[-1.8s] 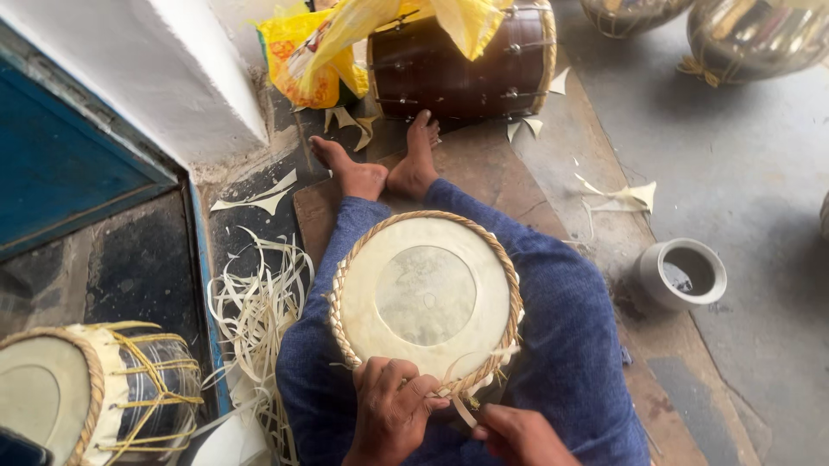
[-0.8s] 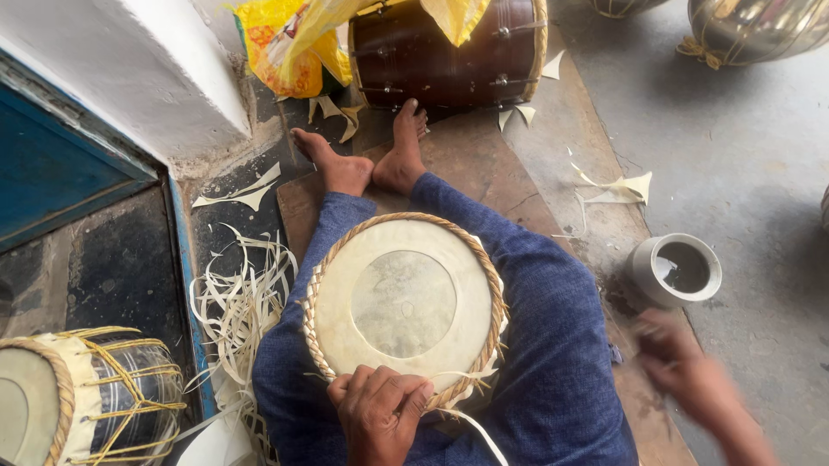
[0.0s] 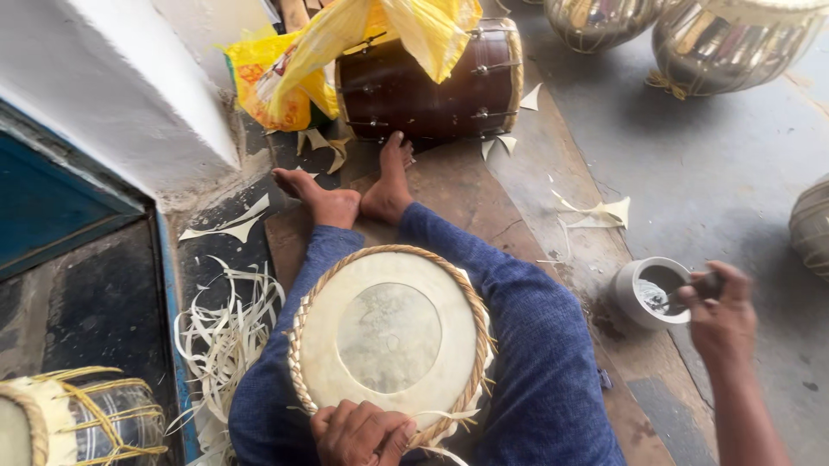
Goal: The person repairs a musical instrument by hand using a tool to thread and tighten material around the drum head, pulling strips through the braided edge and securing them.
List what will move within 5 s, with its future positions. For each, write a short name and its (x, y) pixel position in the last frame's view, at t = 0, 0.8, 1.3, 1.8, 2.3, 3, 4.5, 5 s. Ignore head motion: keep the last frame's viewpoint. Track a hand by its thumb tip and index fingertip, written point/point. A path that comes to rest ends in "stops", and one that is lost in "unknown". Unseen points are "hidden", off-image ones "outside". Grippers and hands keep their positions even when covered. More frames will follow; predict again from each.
wooden-handled awl: (700, 287) (505, 338) (459, 336) (400, 378) (378, 410) (420, 385) (393, 363) (393, 363)
cream hide lacing strip: (447, 454) (447, 454) (447, 454) (447, 454) (447, 454) hidden (415, 458) (422, 457)
left hand: (413, 423)/(401, 421) (413, 428)/(401, 427) (396, 412)/(392, 412) (383, 414)/(385, 396) (369, 429)/(367, 413) (377, 408)/(374, 395) (423, 364)/(418, 354) (426, 343)/(423, 336)
right hand: (686, 288)/(717, 267) (534, 286)/(507, 262) (508, 302)/(474, 285) (423, 317)/(406, 317) (326, 373)/(321, 399) (392, 316)/(382, 342) (398, 135)/(398, 143) (399, 328)/(406, 322)

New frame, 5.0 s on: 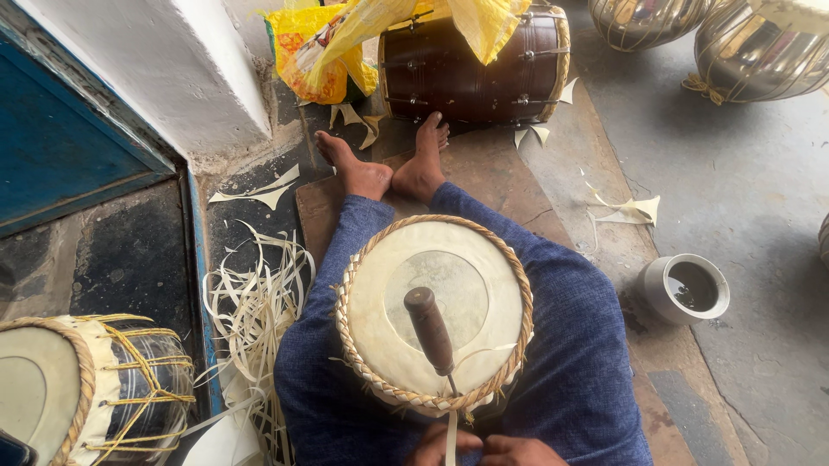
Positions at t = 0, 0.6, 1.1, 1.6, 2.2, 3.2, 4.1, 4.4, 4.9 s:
drum with cream head and partly braided rim: (434, 312) (434, 312) (434, 312) (434, 312) (434, 312) (455, 320) (454, 325) (461, 317) (456, 314)
wooden-handled awl: (431, 337) (431, 337) (421, 326) (437, 349) (440, 350) (449, 331) hidden hidden (681, 422)
cream hide lacing strip: (451, 438) (458, 455) (455, 449) (457, 457) (458, 458) (494, 455) (474, 388) (482, 375) (505, 404)
left hand: (458, 328)/(455, 321) (461, 461)/(464, 455) (458, 456)/(463, 441) (451, 440)/(451, 429) (464, 437)/(460, 430) (477, 426)/(486, 408) (465, 417)/(466, 405) (472, 414)/(473, 395) (473, 417)/(471, 395)
right hand: (441, 308)/(447, 303) (514, 409)/(520, 411) (409, 309)/(398, 297) (443, 294)/(420, 301) (438, 301)/(415, 304) (433, 344)/(450, 286) (618, 360)/(624, 343) (538, 393)/(539, 368) (494, 401)/(508, 392)

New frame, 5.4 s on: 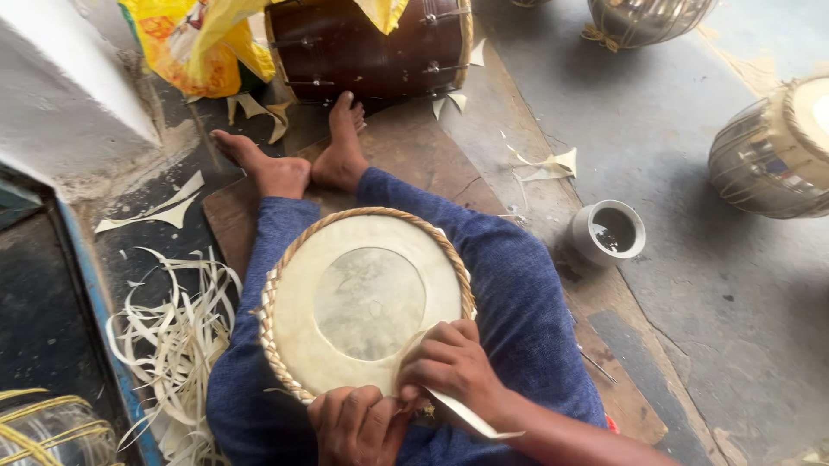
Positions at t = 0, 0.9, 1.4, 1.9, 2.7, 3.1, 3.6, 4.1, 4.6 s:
drum with cream head and partly braided rim: (368, 308) (368, 305) (368, 313) (362, 309) (372, 310) (369, 327) (339, 348) (375, 308) (368, 298)
wooden-handled awl: (596, 365) (637, 313) (651, 296) (558, 329) (509, 361) (460, 371) (492, 362) (539, 408) (626, 424)
cream hide lacing strip: (464, 414) (437, 319) stops
left hand: (413, 398)/(395, 397) (422, 399)/(419, 381) (428, 425)/(418, 393) (430, 417)/(411, 389) (436, 421)/(418, 397) (438, 422)/(417, 407) outside (433, 415)/(427, 399) (435, 403)/(435, 389)
right hand: (398, 388)/(403, 378) (560, 328)/(559, 313) (633, 301)/(650, 263) (543, 315)/(521, 263) (432, 363)/(459, 319) (437, 393)/(437, 331) (465, 381)/(471, 319) (505, 438)/(479, 396) (625, 460)/(570, 405)

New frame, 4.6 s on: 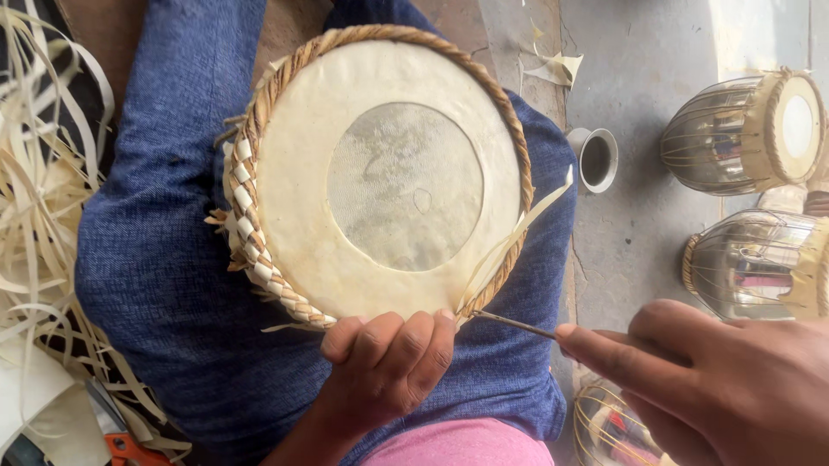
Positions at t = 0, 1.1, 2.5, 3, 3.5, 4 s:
drum with cream head and partly braided rim: (382, 181) (371, 171) (359, 165) stops
wooden-handled awl: (563, 338) (555, 344) (567, 362) (568, 372) (560, 339) (530, 371)
left hand: (439, 331)/(447, 317) (437, 317)/(438, 312) (445, 309)/(442, 303) (446, 314)/(443, 306) (443, 317)/(445, 306) (446, 308)/(439, 304)
right hand: (632, 400)/(573, 339) (610, 409)/(564, 349) (556, 403)/(540, 360) (566, 418)/(534, 367) (594, 399)/(552, 335) (534, 410)/(524, 353)

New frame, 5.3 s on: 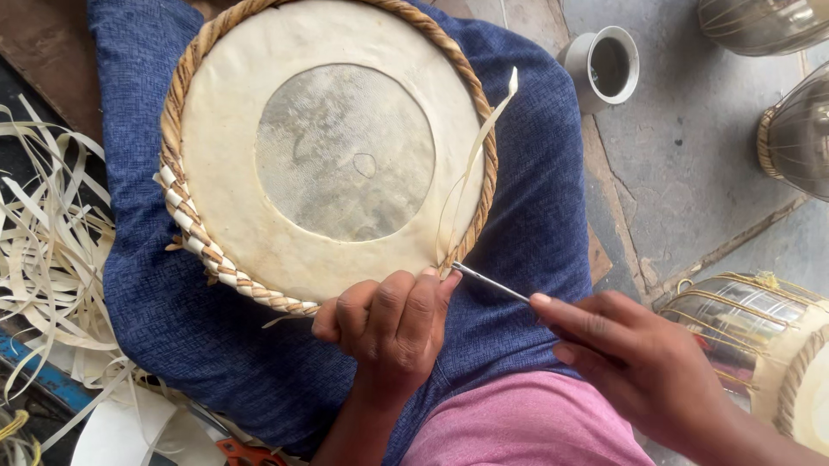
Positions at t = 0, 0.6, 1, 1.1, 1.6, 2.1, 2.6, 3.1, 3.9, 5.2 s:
drum with cream head and partly braided rim: (330, 155) (338, 157) (344, 159) (335, 157) (327, 151) (327, 151) (327, 151) (296, 159) (326, 167) (354, 168)
wooden-handled awl: (551, 315) (510, 342) (533, 359) (533, 359) (533, 359) (483, 331) (476, 330) (537, 356) hidden (586, 186)
cream hide lacing strip: (446, 210) (446, 210) (522, 290) (493, 283) (491, 276) (418, 256) (414, 251) (448, 293) (444, 338) (505, 307)
left hand: (458, 278)/(433, 276) (444, 271)/(423, 256) (451, 281)/(450, 271) (457, 290)/(458, 275) (505, 305)/(496, 305) (420, 270)/(401, 275) (430, 262)/(416, 273) (417, 285)/(403, 282) (414, 299)/(392, 293) (443, 286)/(433, 283)
right hand: (564, 355)/(544, 301) (530, 332)/(487, 306) (540, 282)/(507, 296) (508, 282)/(490, 304) (515, 315)/(505, 304) (482, 337)/(444, 314) (471, 343)/(451, 303) (565, 377)/(529, 346) (463, 322)/(478, 332) (673, 145)/(642, 134)

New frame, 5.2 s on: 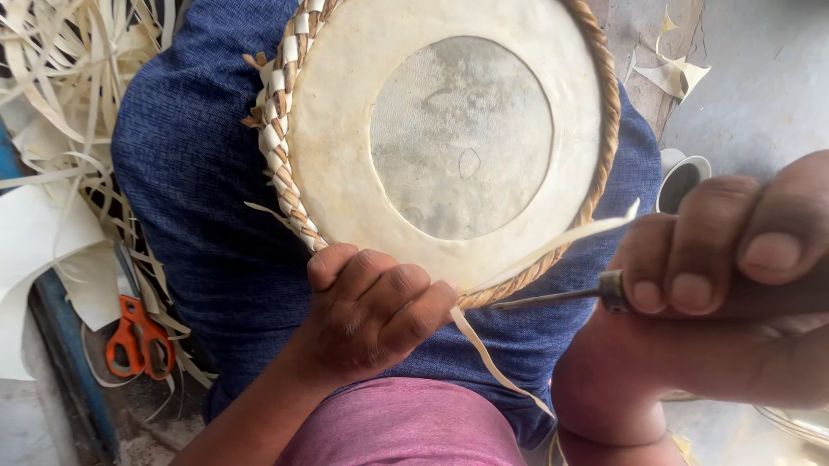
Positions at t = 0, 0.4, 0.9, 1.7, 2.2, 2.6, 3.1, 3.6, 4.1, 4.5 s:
drum with cream head and partly braided rim: (440, 140) (451, 135) (437, 138) (435, 138) (433, 134) (433, 129) (432, 125) (439, 111) (453, 107) (452, 111)
wooden-handled awl: (661, 293) (647, 274) (601, 383) (663, 384) (663, 396) (660, 397) (645, 405) (632, 381) (571, 311) hidden
left hand: (450, 300)/(450, 293) (456, 292)/(460, 290) (450, 289)/(453, 295) (449, 308)/(451, 320) (451, 303)/(450, 309) (449, 300)/(450, 305) (449, 298)/(449, 304) (451, 299)/(458, 297) (470, 299)/(462, 294) (467, 299)/(460, 293)
right hand: (791, 309)/(761, 280) (665, 322)/(730, 261) (588, 391)/(662, 394) (701, 434)/(625, 360) outside/(621, 381) outside/(622, 388) (665, 447)/(619, 366) (647, 420)/(599, 349) (633, 372)/(587, 327) (653, 344)/(635, 324)

